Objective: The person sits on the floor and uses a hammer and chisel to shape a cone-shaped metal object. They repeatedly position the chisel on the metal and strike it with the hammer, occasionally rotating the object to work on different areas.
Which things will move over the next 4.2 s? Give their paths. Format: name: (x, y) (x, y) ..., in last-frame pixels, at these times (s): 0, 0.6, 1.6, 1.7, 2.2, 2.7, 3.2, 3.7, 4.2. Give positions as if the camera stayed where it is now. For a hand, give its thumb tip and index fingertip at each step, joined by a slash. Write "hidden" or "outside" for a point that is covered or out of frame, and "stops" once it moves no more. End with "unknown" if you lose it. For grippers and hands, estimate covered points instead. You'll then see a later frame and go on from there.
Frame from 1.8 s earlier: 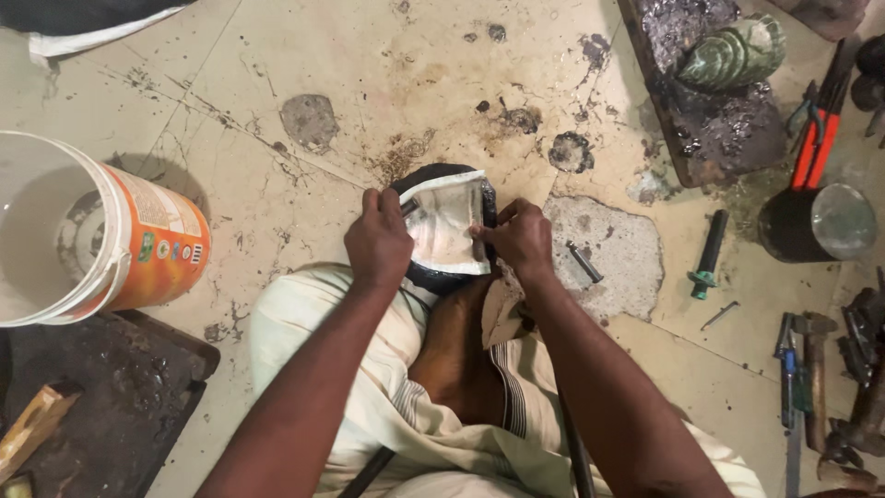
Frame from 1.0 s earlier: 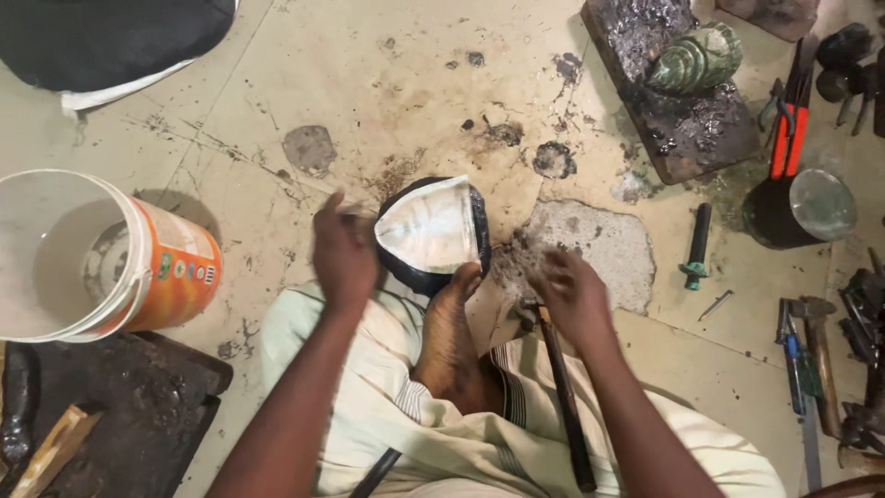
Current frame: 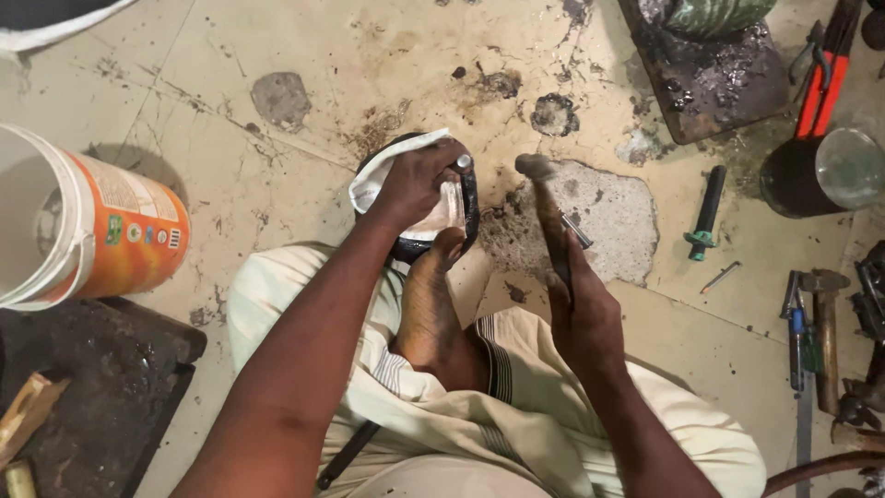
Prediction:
hammer with long dark wooden handle: (553, 235) (562, 227) (532, 228) (607, 205) (558, 220) (510, 227) (514, 234) (626, 185) (548, 210)
left hand: (452, 179)/(463, 161) (429, 178)/(458, 161) (460, 174)/(469, 154) (454, 184)/(464, 162) (463, 176)/(465, 160) (464, 173)/(464, 172) (461, 186)/(461, 176) stops
right hand: (553, 278)/(574, 234) (542, 274)/(527, 255) (532, 277)/(534, 229) (583, 275)/(615, 231) (553, 271)/(555, 225) (525, 277)/(531, 230) (539, 261)/(537, 225) (608, 257)/(638, 215) (556, 263)/(551, 231)

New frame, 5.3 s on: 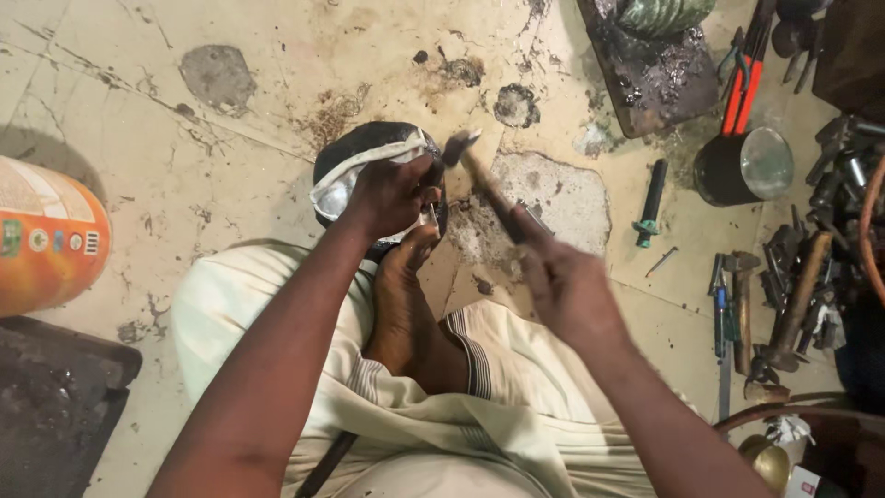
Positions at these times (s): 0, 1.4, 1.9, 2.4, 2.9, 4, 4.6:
cone-shaped silver metal piece: (379, 184) (401, 188) (412, 193) (412, 188) (409, 203) (387, 180) (387, 180)
hammer with long dark wooden handle: (509, 214) (536, 326) (536, 326) (536, 326) hidden (549, 294) (553, 224)
small steel chisel: (431, 174) (379, 160) (400, 163) (410, 165) (418, 163) (444, 184) (438, 173)
left hand: (441, 185)/(434, 152) (373, 147)/(373, 139) (393, 151)/(387, 147) (412, 169)/(427, 114) (411, 158)/(414, 150) (441, 175)/(454, 169) (429, 170)/(444, 159)
right hand: (528, 260)/(520, 221) (494, 236)/(496, 212) (443, 205)/(459, 192) (445, 206)/(456, 185) (452, 217)/(467, 185) (542, 297)/(539, 271) (552, 281)/(568, 241)

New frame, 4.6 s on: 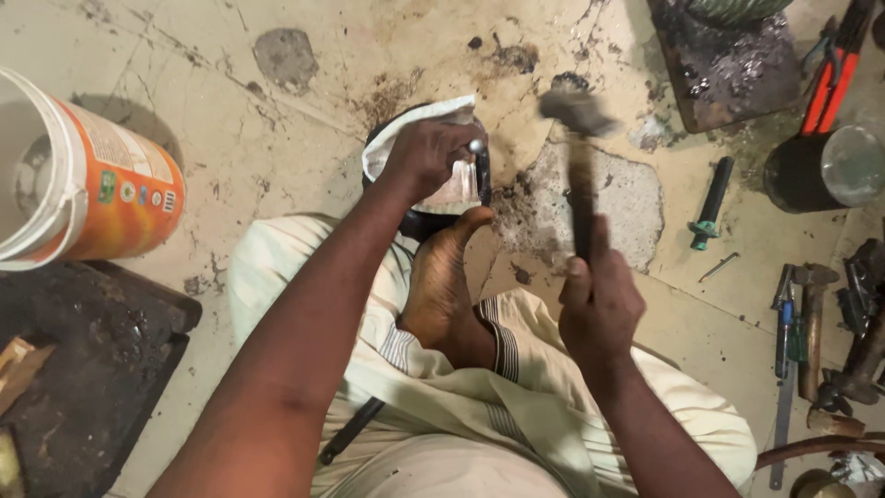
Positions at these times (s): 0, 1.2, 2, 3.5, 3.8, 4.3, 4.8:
hammer with long dark wooden handle: (582, 205) (575, 200) (540, 217) (615, 196) (596, 192) (602, 180) (578, 203)
left hand: (462, 146)/(478, 136) (456, 151)/(475, 131) (462, 151)/(471, 137) (471, 168)/(472, 148) stops
right hand: (578, 264)/(598, 225) (567, 259)/(584, 224) (536, 266)/(547, 241) (599, 270)/(633, 231) (591, 264)/(612, 225) (595, 261)/(612, 221) (588, 265)/(590, 222)

